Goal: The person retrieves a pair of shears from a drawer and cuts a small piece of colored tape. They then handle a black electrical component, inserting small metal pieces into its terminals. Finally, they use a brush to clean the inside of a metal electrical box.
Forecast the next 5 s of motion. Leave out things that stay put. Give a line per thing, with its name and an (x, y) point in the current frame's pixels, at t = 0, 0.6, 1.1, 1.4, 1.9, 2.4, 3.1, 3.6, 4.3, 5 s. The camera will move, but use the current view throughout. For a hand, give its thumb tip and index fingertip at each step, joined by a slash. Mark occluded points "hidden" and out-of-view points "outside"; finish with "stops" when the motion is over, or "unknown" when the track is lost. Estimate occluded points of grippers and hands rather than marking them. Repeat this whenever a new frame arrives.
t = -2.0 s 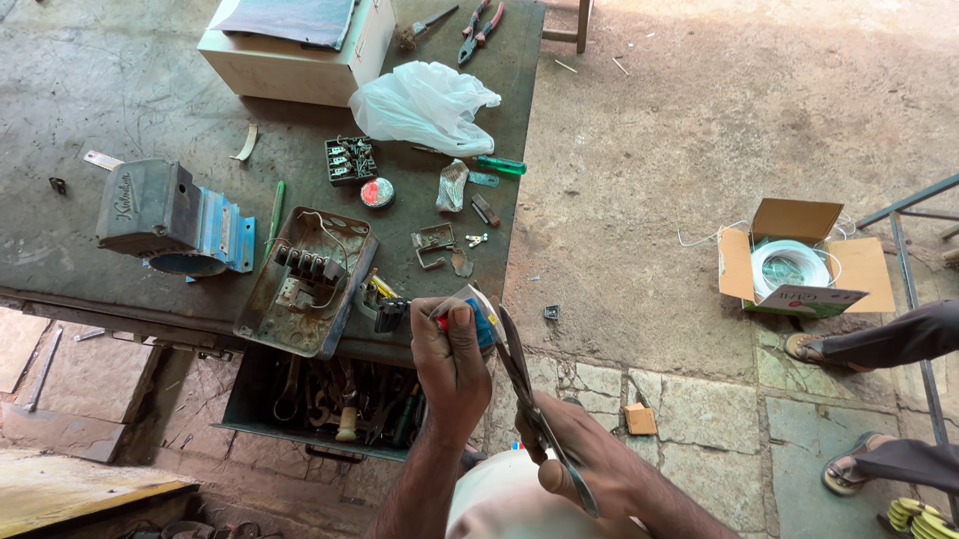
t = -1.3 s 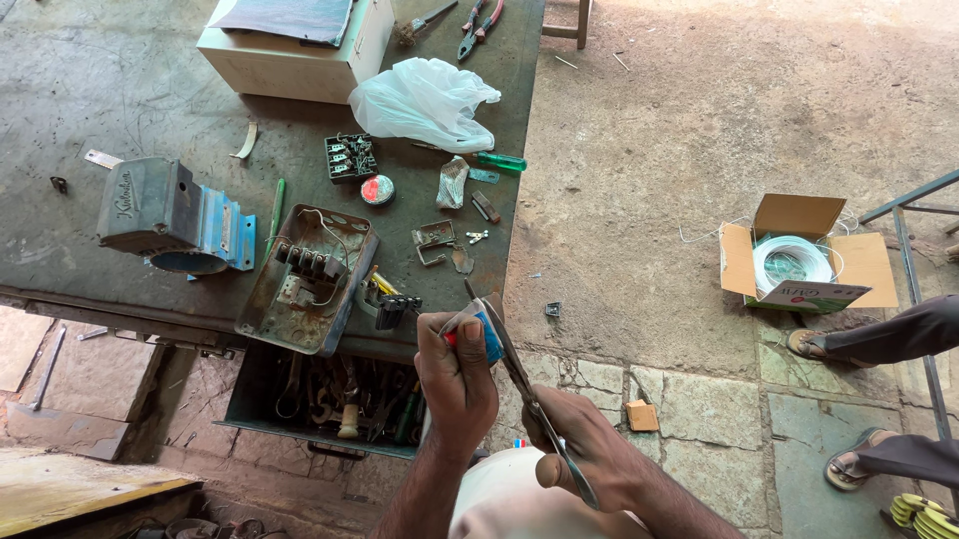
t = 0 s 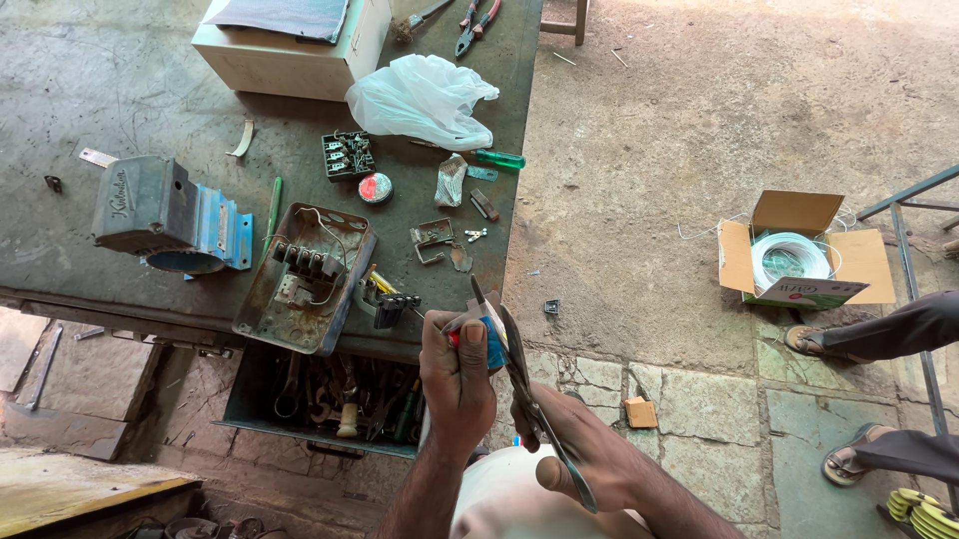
large metal shears: (520, 382) (522, 383) (516, 386) (518, 385) (515, 379) (513, 378) (520, 376) (521, 358) (451, 287) (452, 288)
blue and red tape piece: (485, 340) (488, 345) (481, 345) (487, 351) (487, 348) (483, 344) (492, 355) (377, 344) (422, 380) (402, 382)
left hand: (473, 330)/(475, 334) (481, 334)/(474, 346) (470, 334)/(468, 339) (477, 340)/(472, 348) (476, 339)/(473, 347) (470, 337)/(470, 342) (483, 345)/(479, 352) (355, 336)/(369, 348) (406, 366)/(423, 381) (386, 363)/(407, 378)
right hand: (543, 464)/(519, 422) (539, 469)/(558, 449) (540, 474)/(539, 439) (529, 479)/(550, 448) (535, 461)/(509, 401) (535, 462)/(522, 395) (545, 468)/(542, 430) (525, 428)/(538, 408) (470, 332)/(470, 322) (687, 303)/(669, 341)

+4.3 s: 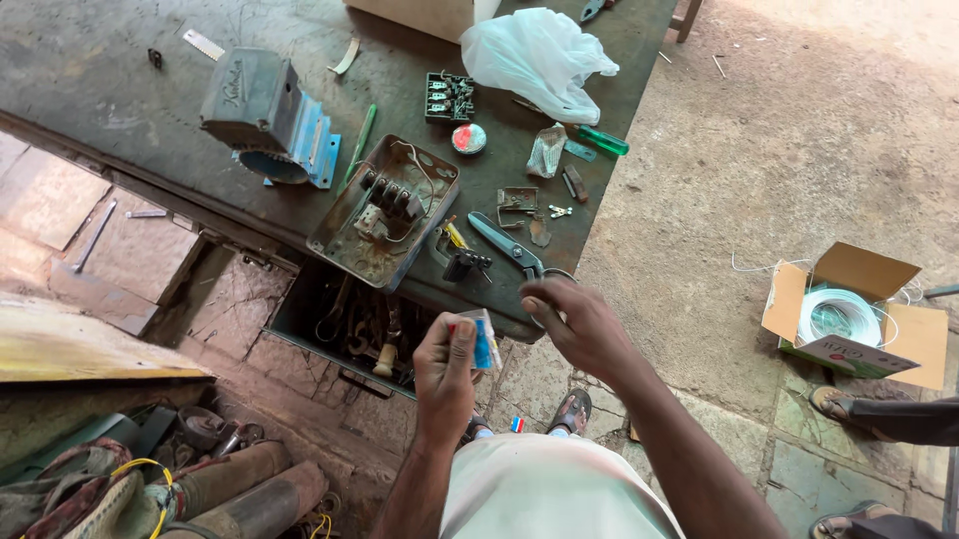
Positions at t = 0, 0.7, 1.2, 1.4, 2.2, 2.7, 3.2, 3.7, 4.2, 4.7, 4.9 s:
blue and red tape piece: (479, 341) (457, 339) (533, 345) (533, 346) (574, 421) hidden hidden hidden hidden hidden hidden
black electrical contact block: (465, 265) (465, 265) (465, 265) (465, 265) (465, 265) (465, 265) (465, 265) (460, 264) (482, 288) (492, 289) (499, 289)
thin copper-colored strip: hidden hidden hidden hidden (667, 355) (670, 384) (680, 350) (626, 312) (548, 301) stops
left hand: (467, 324)/(479, 343) (446, 316)/(461, 335) (519, 333)/(544, 322) (520, 335)/(545, 326) (584, 382)/(567, 329) (524, 388)/(551, 366) (475, 343)/(477, 328) (465, 270)/(450, 256) (500, 319)/(497, 302) (518, 320)/(511, 302) (523, 320)/(513, 309)
right hand: (531, 307)/(529, 298) (785, 337)/(754, 370) (569, 375)/(553, 350) (565, 373)/(564, 348) (691, 366)/(687, 371) (682, 403)/(681, 389) (695, 364)/(689, 345) (641, 323)/(634, 305) (571, 304)/(561, 288) (567, 306)/(547, 291) (579, 303)/(549, 292)

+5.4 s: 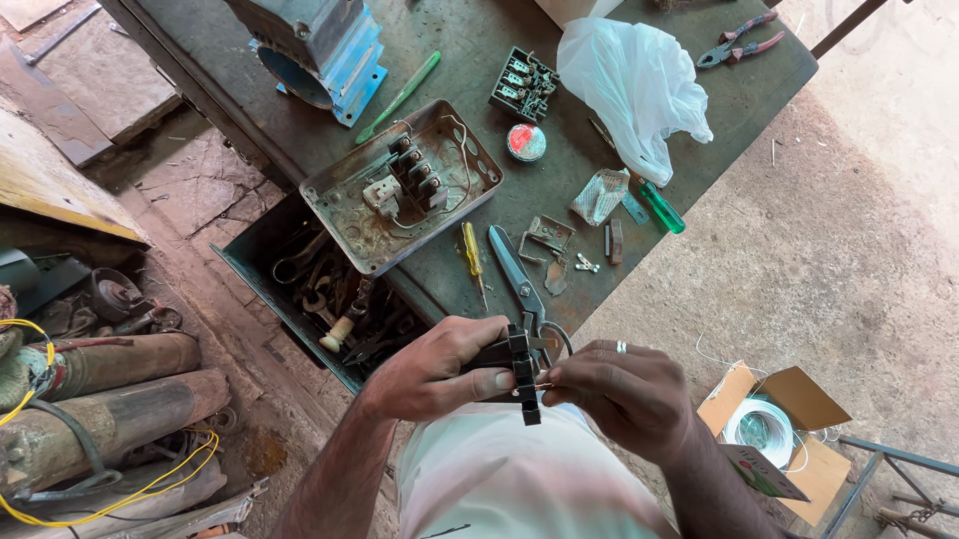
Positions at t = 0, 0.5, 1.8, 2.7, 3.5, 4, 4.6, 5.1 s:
black electrical contact block: (512, 368) (509, 370) (485, 338) (505, 383) (517, 397) (511, 407) (509, 386) (506, 383)
thin copper-colored strip: (541, 388) (530, 391) hidden (519, 394) (525, 413) (518, 418) (511, 402) (511, 397)
thin copper-colored strip: (541, 343) (541, 343) (562, 307) (536, 368) (530, 389) (519, 395) (509, 382) (507, 376)
left hand: (509, 381)/(510, 368) (508, 380)/(506, 366) (464, 309)/(500, 312) (502, 367)/(536, 359) (511, 378)/(512, 384) (510, 378)/(522, 388) (492, 360)/(505, 373) (490, 357)/(505, 373)
right hand: (551, 396)/(552, 370) (542, 399)/(548, 380) (574, 329)/(574, 313) (565, 374)/(544, 363) (550, 401)/(554, 384) (542, 400)/(539, 378) (592, 281)/(594, 263) (585, 269)/(592, 269)

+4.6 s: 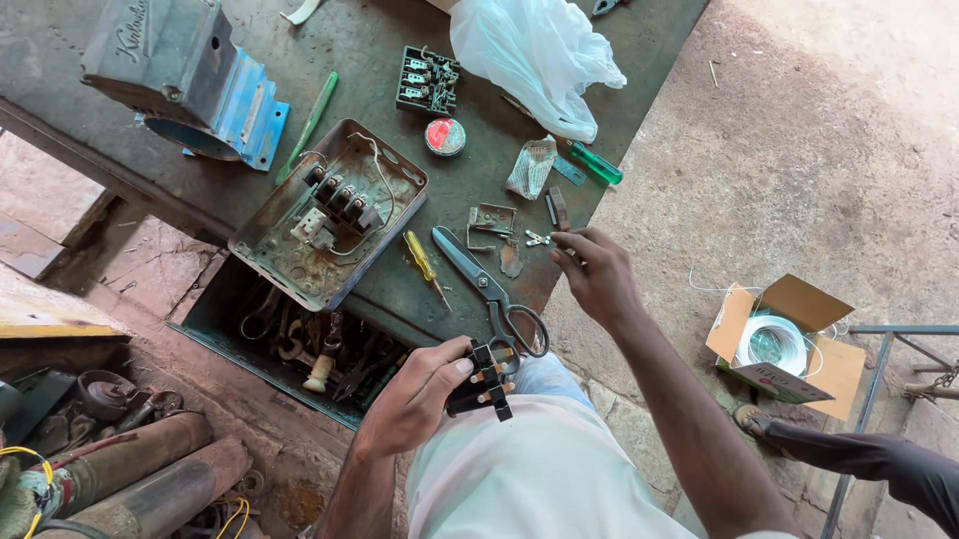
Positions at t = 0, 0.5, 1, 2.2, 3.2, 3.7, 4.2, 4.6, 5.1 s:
black electrical contact block: (481, 380) (480, 379) (481, 360) (489, 381) (476, 378) (481, 381) (487, 391) (493, 405) (499, 409)
thin copper-colored strip: (496, 394) (495, 389) (499, 368) (508, 391) (487, 392) (492, 396) (499, 404) (505, 418) (512, 420)
thin copper-colored strip: (489, 374) (487, 370) (486, 352) (497, 372) (481, 371) (486, 375) (493, 385) (500, 402) (507, 404)
small silver contact piece: (535, 237) (537, 233) hidden (518, 405) (485, 414) (488, 416) (494, 422) (500, 437) (508, 440)
small silver contact piece: (538, 243) (538, 243) (538, 243) (538, 243) (548, 254) (500, 345) (490, 358) (497, 371) (502, 375)
left hand: (466, 358)/(485, 367) (463, 357)/(486, 366) (482, 394)/(494, 322) (510, 416)/(514, 339) (453, 348)/(497, 335) (465, 349)/(502, 336) (469, 359)/(503, 335) (472, 373)/(512, 349) (480, 373)/(514, 355)
right hand: (553, 252)/(550, 235) (543, 243)/(551, 240) (557, 310)/(555, 304) (548, 415)/(529, 397) (544, 257)/(547, 251) (527, 354)/(507, 339) (522, 373)/(502, 350) (524, 378)/(521, 366) (528, 377)/(524, 370)

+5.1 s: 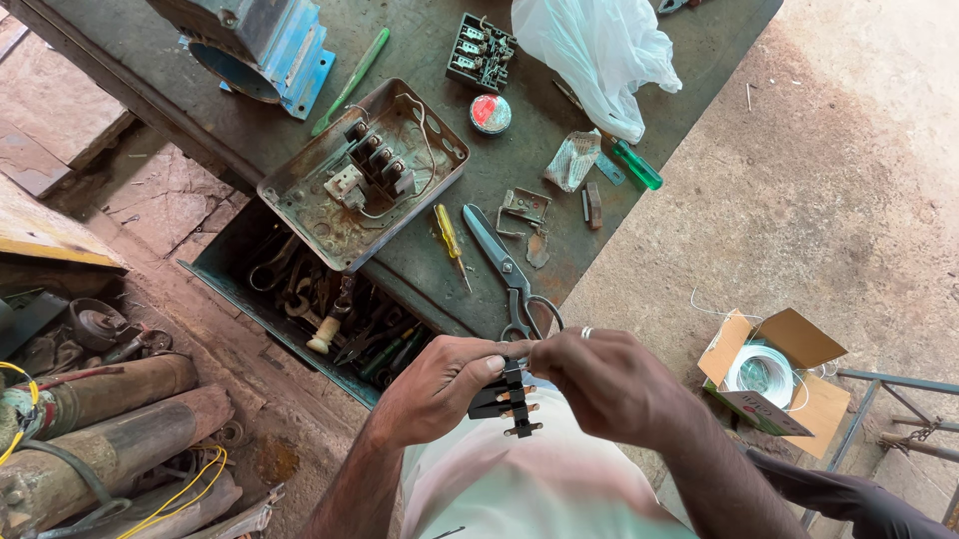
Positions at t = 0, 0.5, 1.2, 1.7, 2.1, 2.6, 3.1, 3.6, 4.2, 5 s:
black electrical contact block: (506, 397) (505, 403) (513, 393) (523, 386) (533, 337) (537, 326) (537, 327) (539, 317) (533, 331) (550, 322)
thin copper-colored strip: (518, 410) (515, 419) (530, 409) (536, 398) hidden hidden hidden hidden hidden hidden
thin copper-colored strip: (515, 394) (514, 400) (528, 392) (533, 382) hidden hidden hidden hidden hidden hidden
small silver contact piece: (523, 430) (518, 439) (534, 427) (538, 417) hidden hidden hidden hidden hidden hidden
left hand: (495, 358)/(528, 346) (499, 359)/(534, 358) (494, 342)/(535, 351) (514, 360)/(537, 341) (514, 357)/(524, 295) (545, 357)/(533, 293) (539, 343)/(517, 309) (491, 302)/(533, 307) (476, 307)/(532, 315) (545, 360)/(523, 288)
right hand: (543, 369)/(541, 362) (549, 379)/(538, 377) (555, 353)/(552, 339) (545, 355)/(551, 328) (573, 317)/(562, 300) (560, 316)/(543, 293) (567, 306)/(541, 301) (605, 309)/(566, 292) (611, 325)/(577, 300) (584, 331)/(573, 290)

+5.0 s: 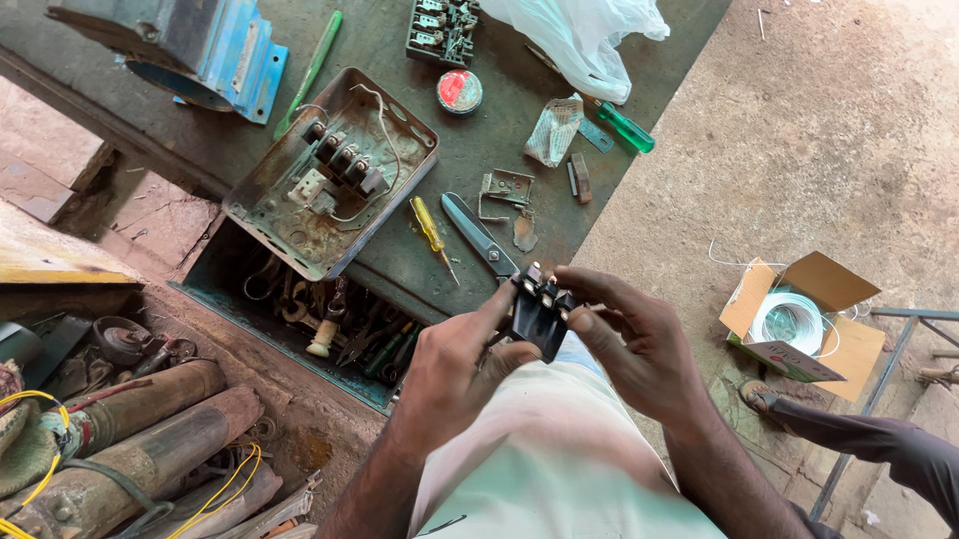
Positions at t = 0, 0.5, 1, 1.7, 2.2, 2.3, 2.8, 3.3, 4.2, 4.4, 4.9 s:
large metal shears: (499, 262) (499, 262) (499, 262) (499, 262) (499, 262) (499, 262) (499, 262) (499, 262) (499, 262) (502, 259) (511, 227)
black electrical contact block: (539, 311) (551, 329) (548, 339) (515, 299) (521, 299) (522, 299) (527, 302) (527, 308) (431, 314) (428, 310) (431, 306)
left hand: (534, 353)/(509, 277) (560, 387)/(526, 293) (553, 391)/(526, 304) (505, 343)/(485, 272) (472, 316)/(506, 276) (472, 314)/(509, 279) (476, 317)/(518, 283) (473, 326)/(514, 289) (427, 342)/(408, 287) (425, 343)/(401, 286) (433, 334)/(400, 285)
right hand: (575, 318)/(562, 274) (542, 334)/(546, 281) (537, 350)/(536, 291) (565, 349)/(585, 249) (552, 351)/(565, 264) (554, 352)/(567, 265) (564, 352)/(572, 273) (564, 355)/(571, 280) (526, 340)/(541, 273) (507, 332)/(516, 262) (528, 305)/(499, 247)

